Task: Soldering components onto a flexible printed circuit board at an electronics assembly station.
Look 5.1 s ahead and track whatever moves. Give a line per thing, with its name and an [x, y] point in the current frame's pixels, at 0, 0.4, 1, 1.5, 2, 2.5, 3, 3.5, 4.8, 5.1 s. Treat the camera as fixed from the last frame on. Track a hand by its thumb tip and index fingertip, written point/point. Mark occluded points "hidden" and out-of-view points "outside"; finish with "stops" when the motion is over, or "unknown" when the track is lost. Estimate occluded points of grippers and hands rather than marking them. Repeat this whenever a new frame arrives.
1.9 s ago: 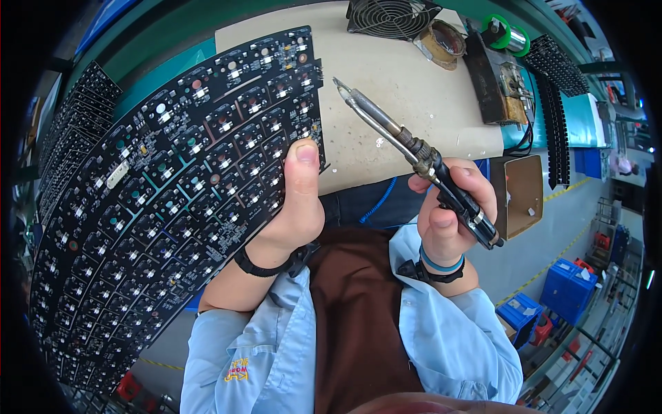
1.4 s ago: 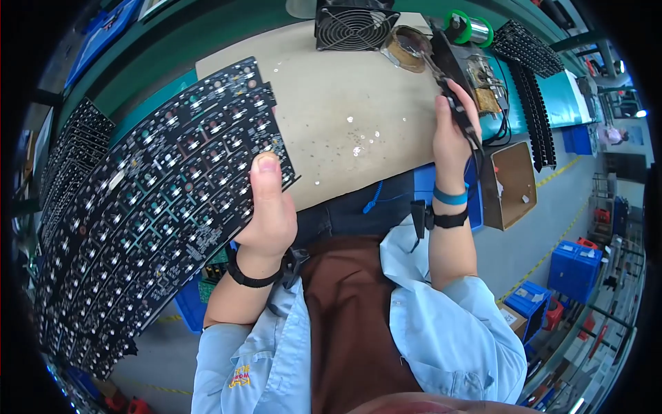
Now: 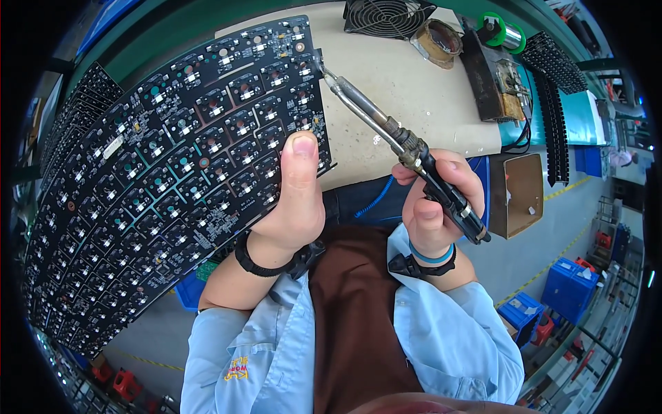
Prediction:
soldering iron: [414, 153] [411, 151] [411, 155] [452, 151] [483, 99] [419, 135] [415, 137] [415, 138] [416, 147] [415, 147]
left hand: [300, 141]/[275, 94] [299, 142]/[269, 92] [298, 141]/[265, 92] [303, 135]/[262, 79] [310, 133]/[255, 69] [298, 141]/[248, 81] [303, 143]/[262, 86] [300, 143]/[262, 85] [302, 140]/[260, 90] [300, 141]/[263, 90]
right hand: [415, 222]/[441, 159] [418, 216]/[438, 163] [415, 218]/[436, 165] [457, 217]/[479, 161] [484, 118]/[494, 102] [435, 210]/[452, 141] [427, 212]/[447, 143] [430, 215]/[446, 145] stops

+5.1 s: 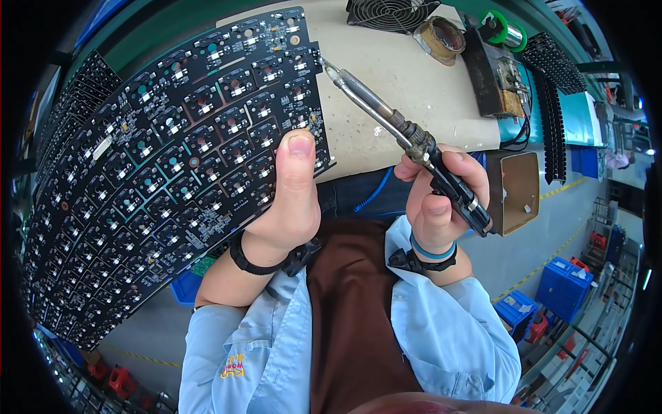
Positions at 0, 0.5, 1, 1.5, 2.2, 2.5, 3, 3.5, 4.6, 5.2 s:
black keyboard circuit board: [169, 169] [167, 169] [169, 167] [114, 151] [495, 165] [441, 244] [298, 240] [265, 279] outside outside
soldering iron: [418, 145] [420, 147] [432, 147] [507, 85] [476, 58] stops
left hand: [297, 138]/[259, 85] [297, 138]/[257, 84] [300, 130]/[260, 71] [279, 132]/[248, 91] [233, 145]/[274, 45] [161, 195]/[140, 116] [176, 381]/[32, 267] unknown
right hand: [432, 219]/[449, 150] [436, 221]/[450, 155] [454, 220]/[469, 156] [515, 104]/[517, 90] [600, 202]/[580, 145] [557, 249]/[547, 229] [516, 222]/[506, 174] [442, 159]/[406, 134] [380, 180]/[366, 151] [403, 193]/[408, 164]

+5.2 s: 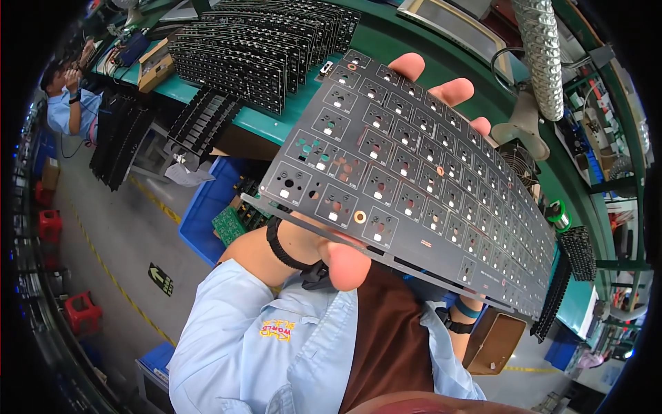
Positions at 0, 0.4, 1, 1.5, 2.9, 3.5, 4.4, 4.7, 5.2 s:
black keyboard circuit board: [434, 191] [467, 199] [520, 166] [519, 162] [480, 153] [497, 152] hidden hidden hidden
left hand: [331, 191]/[418, 59] [374, 131]/[442, 48] [482, 214]/[469, 58] [502, 215]/[453, 50] [448, 105]/[443, 52] [494, 160]/[446, 57] unknown
right hand: [478, 252]/[485, 240] [463, 269]/[465, 260] [561, 372]/[612, 358] [587, 375]/[606, 359] [551, 343]/[556, 319] [569, 323]/[568, 306] [578, 309]/[582, 302] [580, 300]/[585, 293] [585, 297]/[588, 289]

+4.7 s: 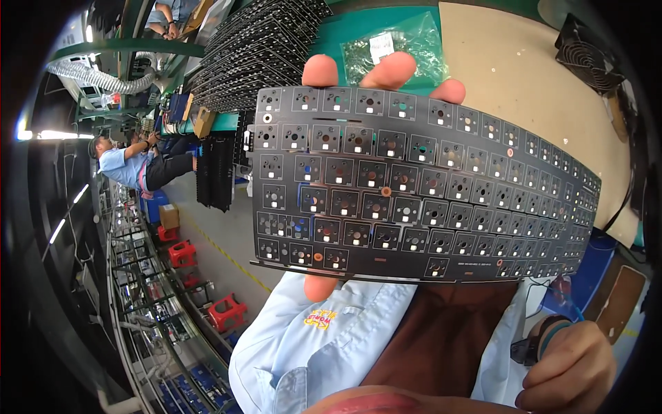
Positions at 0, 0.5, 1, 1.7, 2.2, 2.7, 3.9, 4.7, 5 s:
black keyboard circuit board: hidden hidden hidden [484, 186] [531, 219] [528, 231] [413, 334] [318, 363] [386, 341]

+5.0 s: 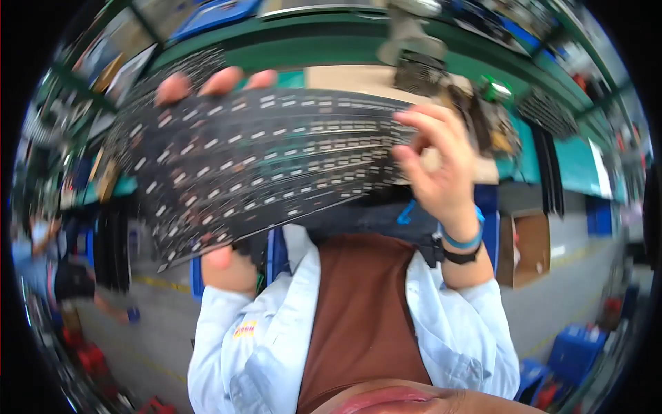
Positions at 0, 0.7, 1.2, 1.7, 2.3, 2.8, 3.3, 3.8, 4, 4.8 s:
black keyboard circuit board: [284, 160] [383, 133] [322, 135] [410, 99] [436, 95] [451, 97] [400, 68] [380, 79] [380, 83] [421, 109]
left hand: [235, 283]/[179, 75] [438, 194]/[213, 56] [293, 252]/[217, 41] [412, 208]/[314, 9] [417, 132]/[462, 49] [400, 95]/[414, 46] [381, 78]/[365, 56] [367, 93]/[348, 59] [365, 100]/[346, 63] [371, 99]/[381, 96]
right hand: [400, 147]/[403, 117] [430, 141]/[438, 117] [417, 148]/[418, 121] [419, 144]/[426, 113] [446, 160]/[449, 122] [498, 117]/[500, 99] [436, 136]/[438, 110] [428, 140]/[426, 129] [435, 138]/[434, 126] [471, 120]/[474, 109]

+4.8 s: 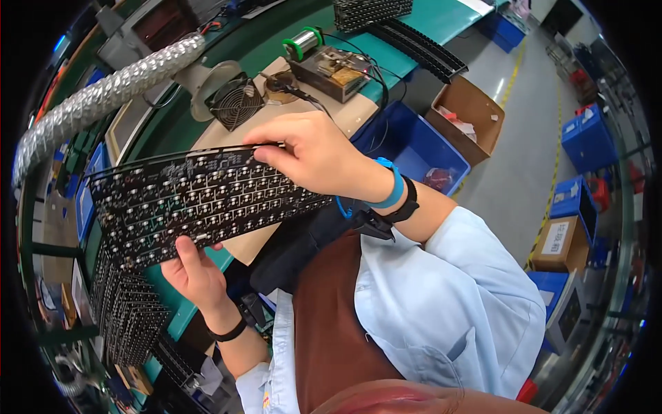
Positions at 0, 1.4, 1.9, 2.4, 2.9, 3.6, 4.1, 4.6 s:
black keyboard circuit board: [212, 202] [438, 60] hidden hidden hidden hidden [379, 14] [381, 14]
left hand: [179, 238]/[186, 221] [265, 187]/[254, 173] [263, 183]/[254, 171] [262, 183]/[248, 169] stops
right hand: [259, 153]/[253, 140] [483, 61]/[483, 58] [439, 2]/[439, 1] outside outside [388, 2]/[387, 1] stops

